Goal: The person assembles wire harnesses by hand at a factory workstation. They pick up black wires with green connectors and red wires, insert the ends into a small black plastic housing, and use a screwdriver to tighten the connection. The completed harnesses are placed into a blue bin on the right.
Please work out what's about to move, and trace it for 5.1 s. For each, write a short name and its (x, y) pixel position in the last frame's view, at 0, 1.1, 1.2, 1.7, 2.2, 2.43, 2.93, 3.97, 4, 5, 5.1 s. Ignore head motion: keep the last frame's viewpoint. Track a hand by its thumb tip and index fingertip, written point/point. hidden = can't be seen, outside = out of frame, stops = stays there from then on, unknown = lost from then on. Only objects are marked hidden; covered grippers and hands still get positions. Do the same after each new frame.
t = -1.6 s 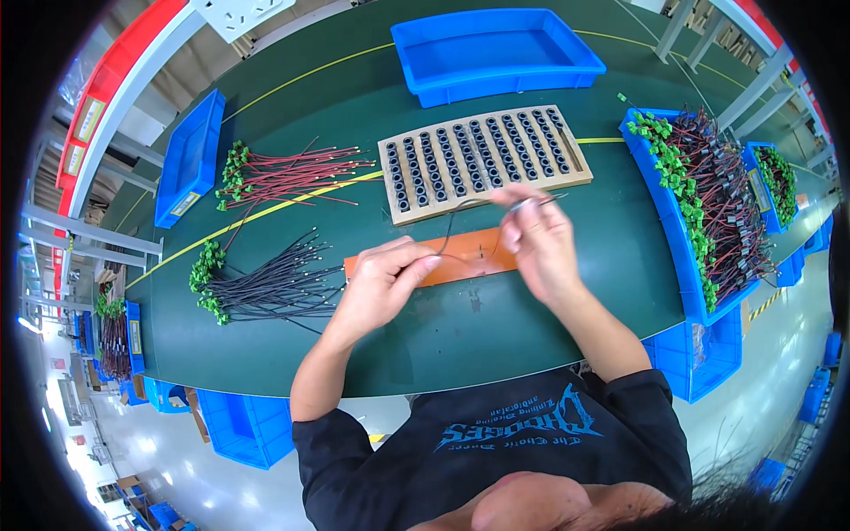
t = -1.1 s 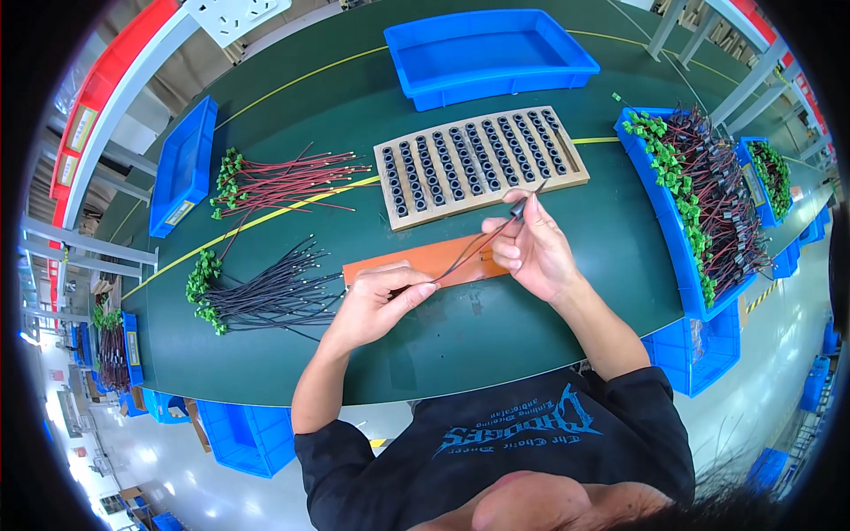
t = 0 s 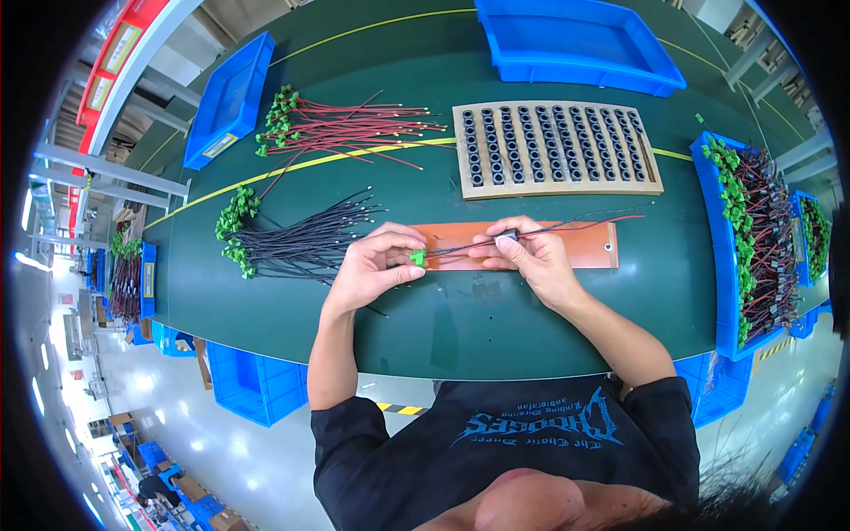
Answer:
red and black wire harness with green connectors and black sleeve: (507, 236) (509, 235) (508, 235) (509, 234) (509, 234) (508, 236) (505, 235) (502, 235) (500, 236) (523, 226) (527, 228)
left hand: (419, 271)/(423, 245) (421, 241)/(425, 229) (419, 241)/(424, 229) (425, 260)/(424, 248) (421, 253)/(424, 242) (424, 253)/(424, 241) (452, 276)/(473, 256) (427, 204)/(431, 182) (443, 208)/(447, 188) (491, 218)/(490, 211) (495, 219)/(494, 213)
right hand: (501, 240)/(487, 232) (502, 234)/(488, 228) (502, 234)/(488, 228) (501, 235)/(487, 229) (501, 235)/(488, 229) (496, 239)/(487, 230) (486, 235)/(486, 229) (490, 235)/(490, 233) (491, 234)/(490, 232) (529, 228)/(527, 218) (535, 225)/(532, 220)

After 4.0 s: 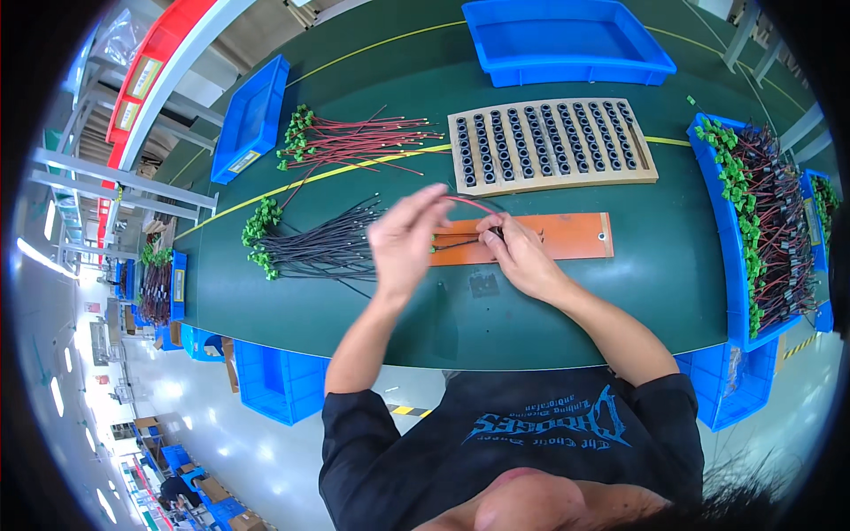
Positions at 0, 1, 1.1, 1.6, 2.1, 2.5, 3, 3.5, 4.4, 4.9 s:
red and black wire harness with green connectors and black sleeve: (495, 231) (519, 221) (523, 223) stops
left hand: (439, 207)/(441, 188) (489, 215)/(488, 209) (493, 216)/(492, 211) (496, 217)/(494, 212) (501, 219)/(498, 214) (502, 220)/(500, 217) (502, 234)/(498, 233) (502, 232)/(496, 233) (501, 238)/(504, 234) (505, 241)/(503, 234)
right hand: (488, 230)/(489, 229) (524, 223)/(522, 214) (531, 220)/(529, 216) (535, 219)/(539, 218) stops

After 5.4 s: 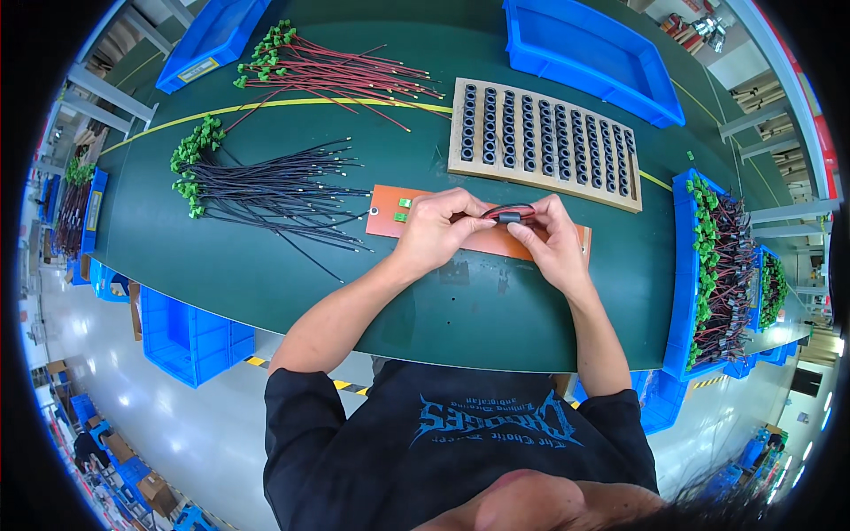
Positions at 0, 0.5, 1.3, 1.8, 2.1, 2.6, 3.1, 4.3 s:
right hand: (514, 221)/(526, 214) (519, 223)/(525, 222) (518, 230)/(522, 224) (519, 231)/(522, 219) (520, 231)/(525, 222) (519, 228)/(525, 214) (524, 228)/(521, 215) (532, 226)/(527, 220)

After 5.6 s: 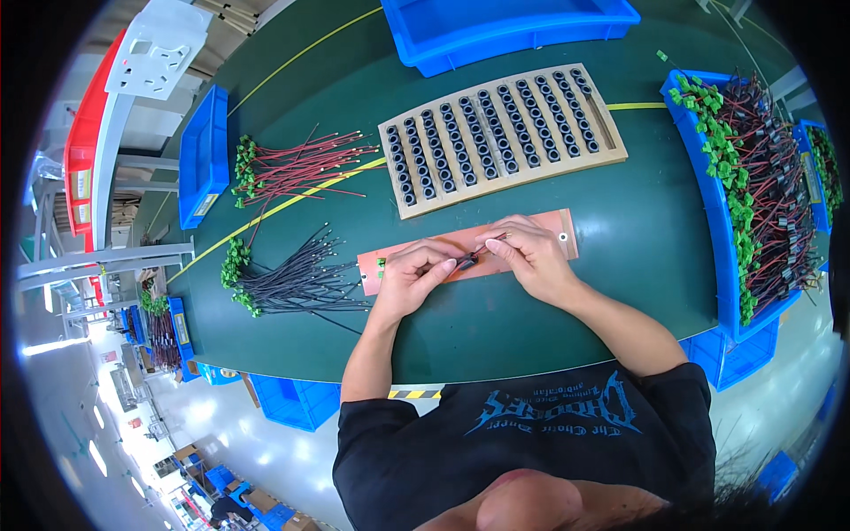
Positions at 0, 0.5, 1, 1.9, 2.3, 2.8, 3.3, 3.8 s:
red and black wire harness with green connectors and black sleeve: (466, 262) (468, 259) (462, 251) (476, 258) (492, 243) stops
left hand: (450, 263)/(450, 266) (471, 274)/(451, 276) (454, 249)/(446, 247) (481, 259)/(479, 235) (495, 248)/(498, 242) (492, 248)/(497, 246) (493, 246)/(496, 245) (500, 244)/(502, 241)
right hand: (491, 245)/(486, 240) (499, 246)/(492, 239) (501, 244)/(494, 238) (531, 232)/(516, 233) (523, 229)/(511, 229) (530, 225)/(522, 233) (524, 228)/(518, 237) (523, 229)/(515, 236)

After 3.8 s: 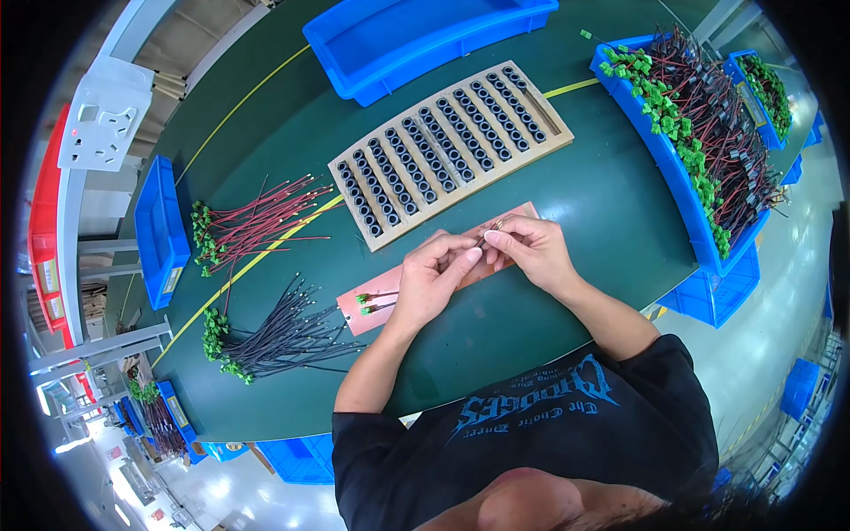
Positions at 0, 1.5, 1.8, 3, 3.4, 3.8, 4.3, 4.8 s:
red and black wire harness with green connectors and black sleeve: (465, 252) (456, 268) (456, 268) (458, 266) (468, 254) (462, 266) (459, 262) (454, 263)
left hand: (473, 255)/(474, 252) (457, 277)/(448, 274) (458, 277)/(447, 275) (456, 276)/(449, 263) (475, 259)/(471, 240) (494, 242)/(493, 248) (450, 260)/(448, 249) (435, 279)/(429, 275)
right hand: (491, 235)/(485, 244) (494, 243)/(507, 246) (504, 233)/(517, 238) (510, 233)/(528, 237) (510, 227)/(530, 232) (504, 229)/(522, 235) (506, 222)/(524, 227) (496, 257)/(495, 199)

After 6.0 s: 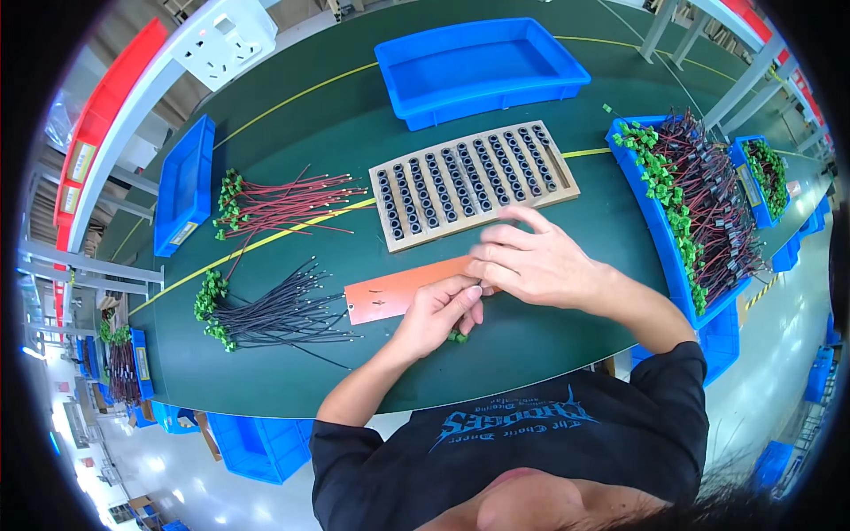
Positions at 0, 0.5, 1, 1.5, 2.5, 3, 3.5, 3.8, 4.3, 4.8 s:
red and black wire harness with green connectors and black sleeve: (482, 285) (482, 275) (500, 267) (745, 266) hidden hidden hidden hidden hidden hidden
red wire with green connector: hidden hidden hidden hidden hidden hidden (287, 213) (247, 211) (268, 302) hidden
black wire with green connector: hidden hidden hidden hidden hidden hidden hidden hidden (265, 317) (190, 319)
left hand: (477, 293)/(486, 293) (477, 305)/(487, 315) (482, 326)/(492, 331) (485, 332)/(490, 318) (458, 325)/(460, 318) (233, 248)/(234, 240) (257, 229)/(261, 222) (211, 231)/(212, 221) (240, 315)/(240, 307) (163, 316)/(163, 309)
right hand: (486, 284)/(482, 265) (486, 258)/(474, 257) (507, 241)/(494, 245) (766, 244)/(753, 241) (550, 140)/(557, 138) (556, 133)/(560, 137) (556, 135)/(559, 140) (553, 134)/(557, 138) (554, 132)/(558, 134) (573, 128)/(571, 124)

